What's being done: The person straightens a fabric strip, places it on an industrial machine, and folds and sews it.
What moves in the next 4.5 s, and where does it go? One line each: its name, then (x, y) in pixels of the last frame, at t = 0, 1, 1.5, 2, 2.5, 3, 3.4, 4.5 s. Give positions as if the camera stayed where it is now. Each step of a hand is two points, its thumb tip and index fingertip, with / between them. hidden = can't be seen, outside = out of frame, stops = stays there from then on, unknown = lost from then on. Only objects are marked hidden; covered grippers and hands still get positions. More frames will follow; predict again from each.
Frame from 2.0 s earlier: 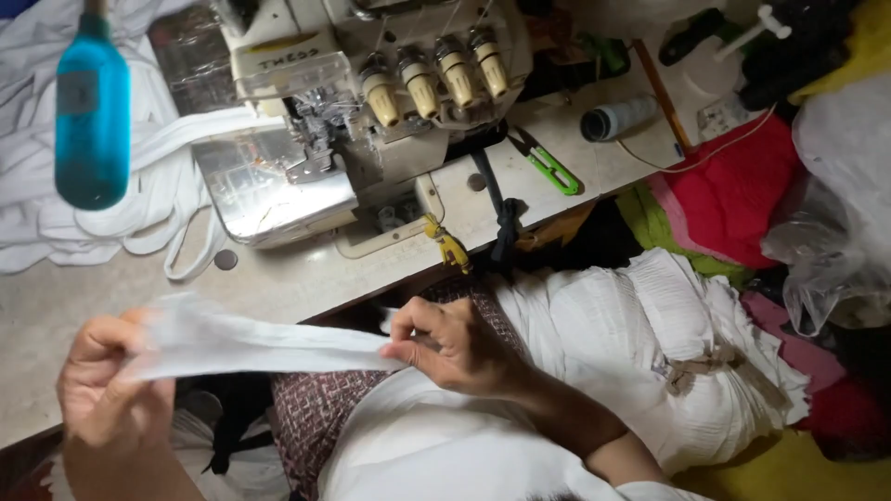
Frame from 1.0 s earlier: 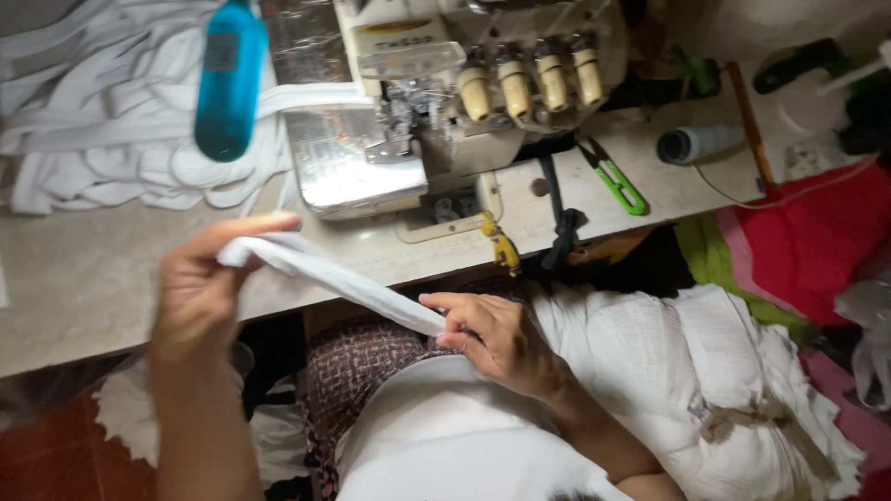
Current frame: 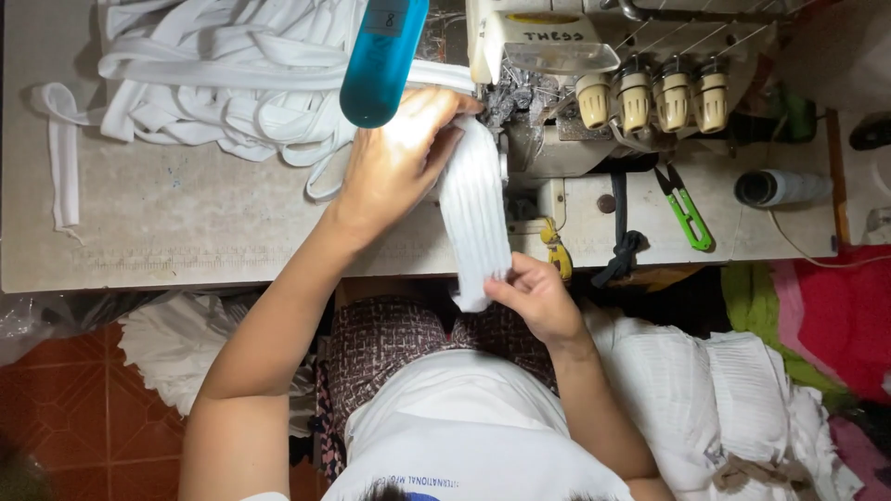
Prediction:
white fabric strip: (475, 216) (525, 253) (505, 268) (497, 296) (497, 259) (493, 230) (490, 208) (488, 218)
left hand: (454, 125)/(469, 115) (443, 154)/(419, 164) (437, 156)/(443, 147) (504, 213)/(506, 154) (473, 226)/(488, 169) (466, 241)/(493, 185) (471, 232)/(497, 178) (479, 393)/(469, 380)
right hand: (484, 286)/(475, 270) (586, 303)/(586, 318) (535, 326)/(536, 324) (492, 348)/(493, 350) (495, 346)/(498, 352) (493, 285)/(485, 296) (492, 234)/(488, 243) (476, 371)/(475, 356)

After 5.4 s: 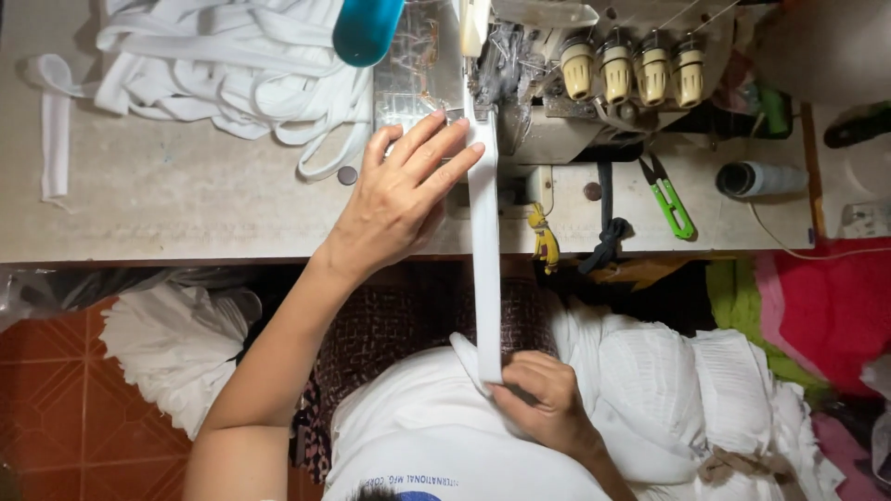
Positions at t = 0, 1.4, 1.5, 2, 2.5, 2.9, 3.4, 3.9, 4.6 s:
white fabric strip: (486, 250) (483, 184) (481, 187) (484, 211) (478, 205) (480, 199) (487, 188) (479, 152) (464, 80)
left hand: (432, 180)/(477, 146) (474, 267)/(464, 226) (477, 269)/(463, 230) (491, 280)/(477, 268) (477, 307)/(469, 304) (467, 297)/(487, 296) (443, 176)/(480, 159) (458, 194)/(482, 179) (486, 196)/(504, 136)
right hand: (483, 383)/(504, 392) (482, 232)/(489, 223) (482, 231)/(488, 220) (480, 280)/(486, 278) (465, 311)/(469, 297) (503, 296)/(474, 305) (485, 274)/(484, 279) (482, 210)/(481, 221) (520, 159)/(515, 206)

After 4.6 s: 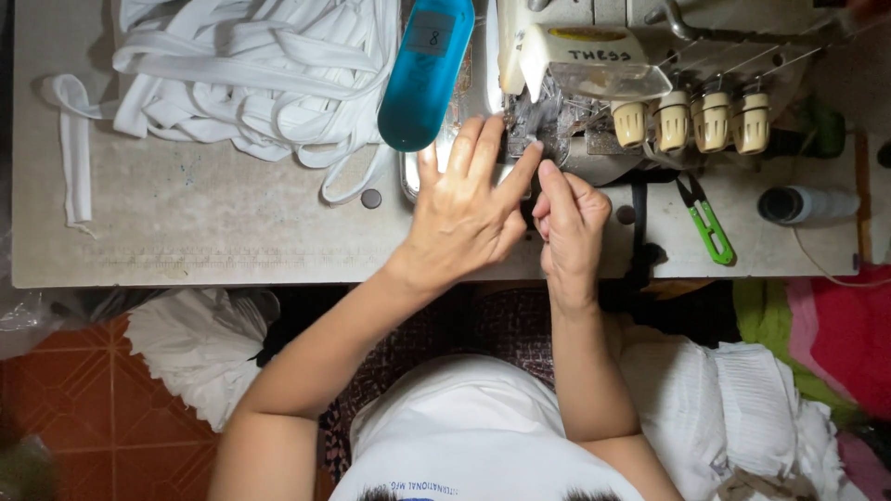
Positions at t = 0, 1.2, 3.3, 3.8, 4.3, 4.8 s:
white fabric strip: (493, 86) (320, 110) stops
white fabric strip: hidden hidden (461, 250) (559, 381) (514, 299) (527, 280)
left hand: (511, 206)/(533, 144) (431, 294)/(451, 282) (305, 231)/(317, 215) (501, 332)/(548, 311) (573, 259)/(553, 263) (490, 156)/(494, 146)
right hand: (547, 166)/(540, 215) (629, 381)/(630, 378) (521, 373)/(522, 357) (488, 339)/(474, 305) (511, 261)/(518, 241) (567, 346)/(564, 296)

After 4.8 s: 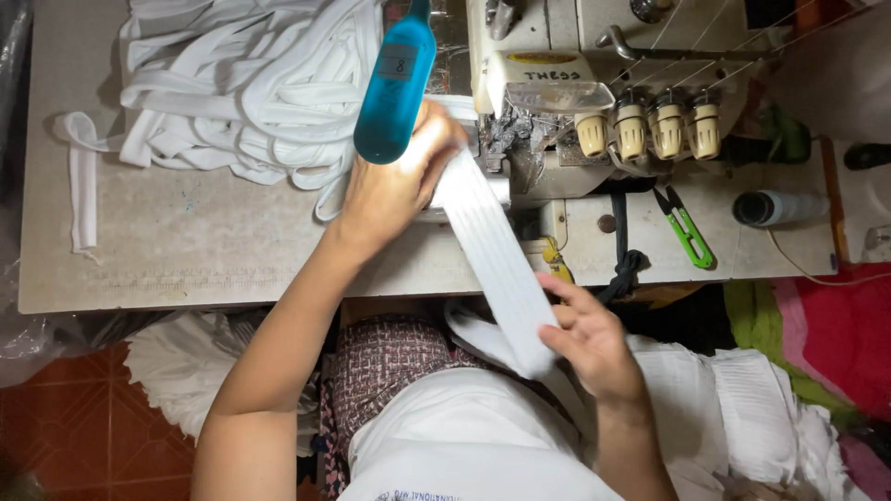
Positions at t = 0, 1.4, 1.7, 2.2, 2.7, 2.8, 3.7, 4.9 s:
white fabric strip: (498, 264) (512, 273) (511, 254) (518, 260) (503, 273) (498, 278) (486, 317) (482, 249)
left hand: (458, 150)/(460, 140) (411, 167)/(418, 175) (415, 191)/(423, 177) (425, 175)/(411, 168) (416, 158)/(420, 166) (419, 175)/(428, 177) (509, 232)/(500, 170) (462, 258)/(490, 209)
right hand: (541, 328)/(537, 282) (579, 334)/(589, 350) (596, 328)/(602, 340) (602, 330)/(603, 349) (568, 352)/(575, 348) (544, 364)/(552, 341) (478, 382)/(503, 393) (485, 297)/(471, 304)

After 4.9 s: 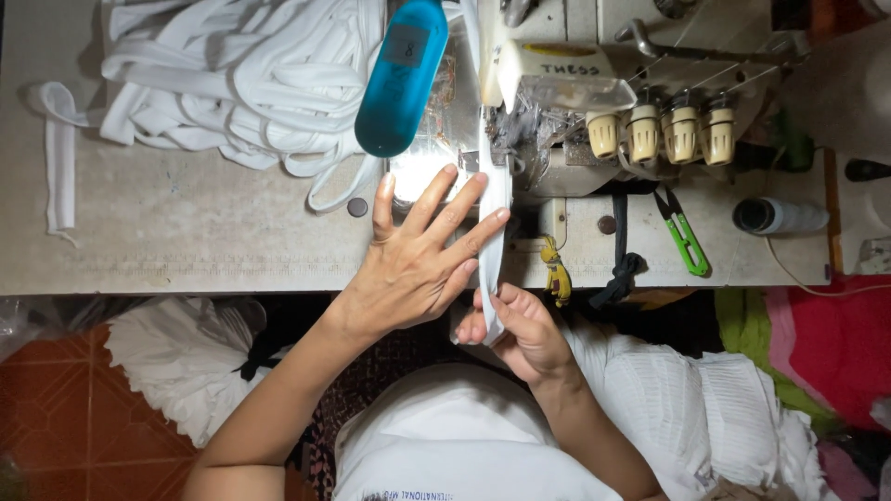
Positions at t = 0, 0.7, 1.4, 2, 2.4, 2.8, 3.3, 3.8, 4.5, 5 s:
white fabric strip: (491, 250) (482, 249) (482, 239) (485, 229) (488, 231) (484, 236) (484, 223) (482, 213) (476, 193) (483, 206)
left hand: (473, 260)/(505, 211) (472, 311)/(484, 257) (467, 372)/(457, 349) (471, 388)/(482, 373) (460, 350)/(465, 330) (441, 171)/(484, 153) (451, 202)/(492, 183) (450, 209)/(488, 194) (467, 195)/(488, 165) (475, 289)/(462, 258)
right hand: (491, 298)/(477, 305) (459, 358)/(452, 337) (464, 360)/(469, 350) (476, 376)/(463, 357) (479, 380)/(473, 385) (484, 376)/(477, 374) (483, 323)/(473, 323) (481, 282)/(474, 285) (486, 205)/(484, 204) (473, 281)/(472, 273)

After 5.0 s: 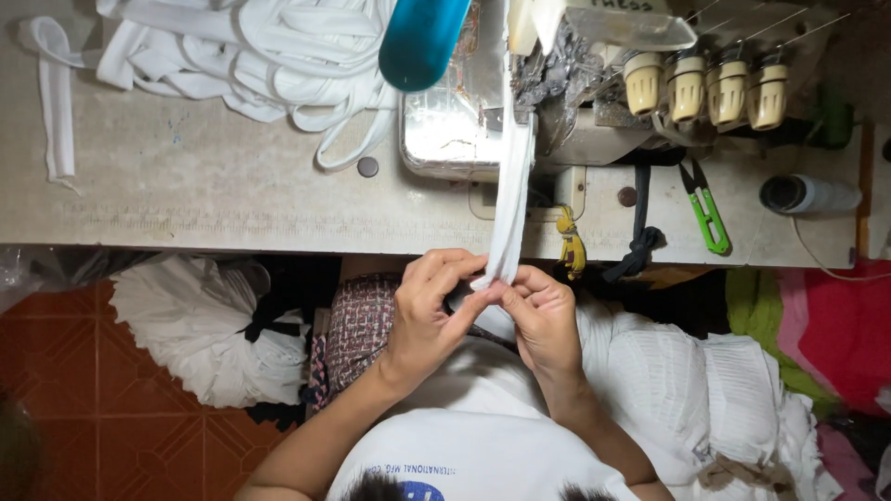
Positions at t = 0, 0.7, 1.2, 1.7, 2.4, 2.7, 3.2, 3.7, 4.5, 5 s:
white fabric strip: (511, 206) (517, 195) (529, 183) (522, 145) (510, 40) (418, 23) (334, 71) stops
white fabric strip: (496, 324) (496, 324) (496, 324) (496, 324) (496, 324) (497, 321) (473, 344) (485, 297) (502, 329) (511, 302)
left hand: (497, 293)/(484, 259) (495, 292)/(505, 296) (493, 181)/(520, 171) (487, 190)/(511, 170) (504, 183)/(536, 140) (434, 36)/outside (455, 314)/(473, 265) (430, 242)/(420, 257) (508, 313)/(535, 297) (456, 243)/(453, 224)
right hand: (492, 281)/(491, 271) (519, 286)/(496, 279) (509, 245)/(503, 258) (516, 178)/(512, 206) (557, 202)/(545, 252) (509, 330)/(527, 310) (470, 320)/(459, 320) (586, 343)/(575, 333) (490, 289)/(482, 288) (513, 301)/(515, 264)

